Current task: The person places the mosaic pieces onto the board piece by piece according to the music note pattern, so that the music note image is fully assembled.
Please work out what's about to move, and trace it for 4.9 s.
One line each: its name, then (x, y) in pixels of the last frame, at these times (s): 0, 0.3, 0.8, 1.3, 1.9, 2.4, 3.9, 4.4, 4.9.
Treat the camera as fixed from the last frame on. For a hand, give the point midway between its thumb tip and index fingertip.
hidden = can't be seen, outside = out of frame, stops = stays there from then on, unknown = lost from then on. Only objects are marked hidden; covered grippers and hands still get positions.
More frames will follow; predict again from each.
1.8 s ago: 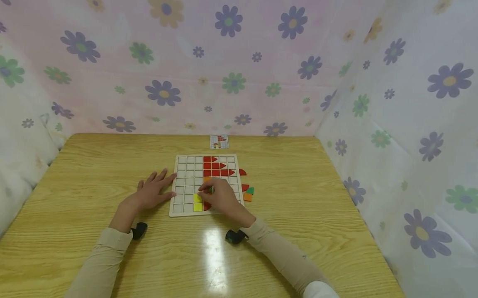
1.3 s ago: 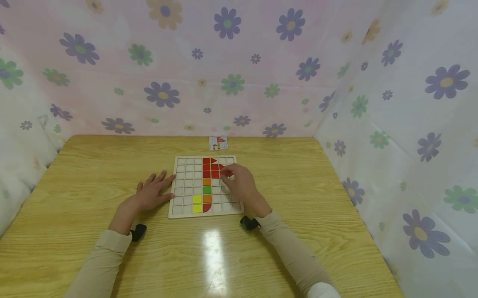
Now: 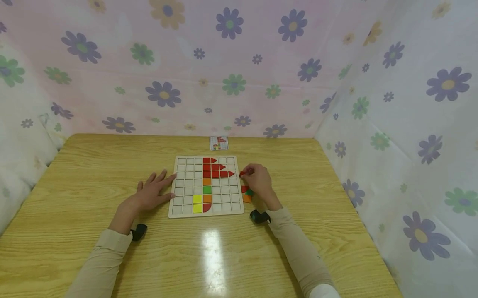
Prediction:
red quarter-circle mosaic piece: (243, 173) (243, 174) (232, 176) (212, 184) (203, 186) (199, 188) (198, 190) stops
right hand: (246, 176) (247, 175) (235, 178) (216, 186) (207, 188) (202, 189) (202, 190) (201, 191) (205, 185)

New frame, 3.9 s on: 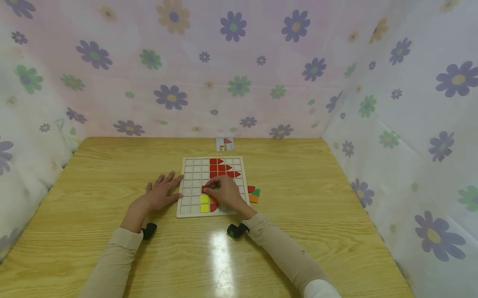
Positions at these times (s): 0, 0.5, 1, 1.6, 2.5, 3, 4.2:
red quarter-circle mosaic piece: (251, 189) (251, 189) (251, 189) (249, 186) (246, 181) (213, 193) (196, 191)
right hand: (208, 190) (207, 191) (211, 185) (252, 186) (246, 185) (214, 195) (199, 189)

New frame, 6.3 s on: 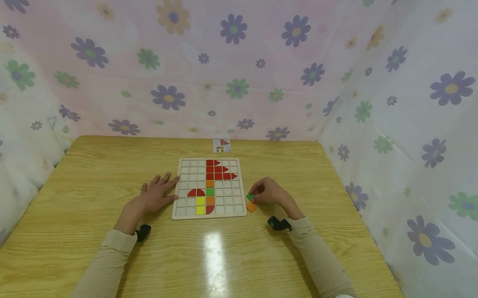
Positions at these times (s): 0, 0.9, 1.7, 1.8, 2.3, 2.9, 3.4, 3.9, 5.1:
orange square mosaic piece: (251, 207) (251, 206) (237, 199) (229, 202) (209, 206) (193, 200) stops
right hand: (255, 199) (255, 208) (239, 201) (232, 205) (209, 207) (196, 201) stops

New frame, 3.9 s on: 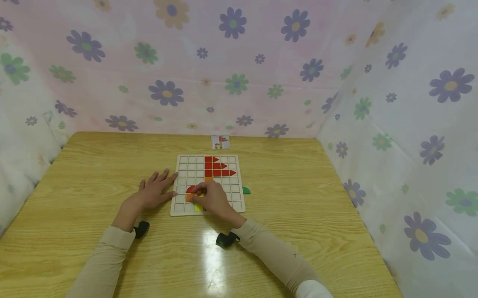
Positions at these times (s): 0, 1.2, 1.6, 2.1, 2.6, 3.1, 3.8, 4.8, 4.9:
green quarter-circle mosaic piece: (246, 190) (246, 190) (246, 190) (246, 190) (247, 192) (248, 189) (238, 185) (193, 205) (193, 206)
right hand: (194, 197) (193, 197) (208, 184) (251, 189) (249, 194) (252, 190) (242, 184) (195, 205) (195, 205)

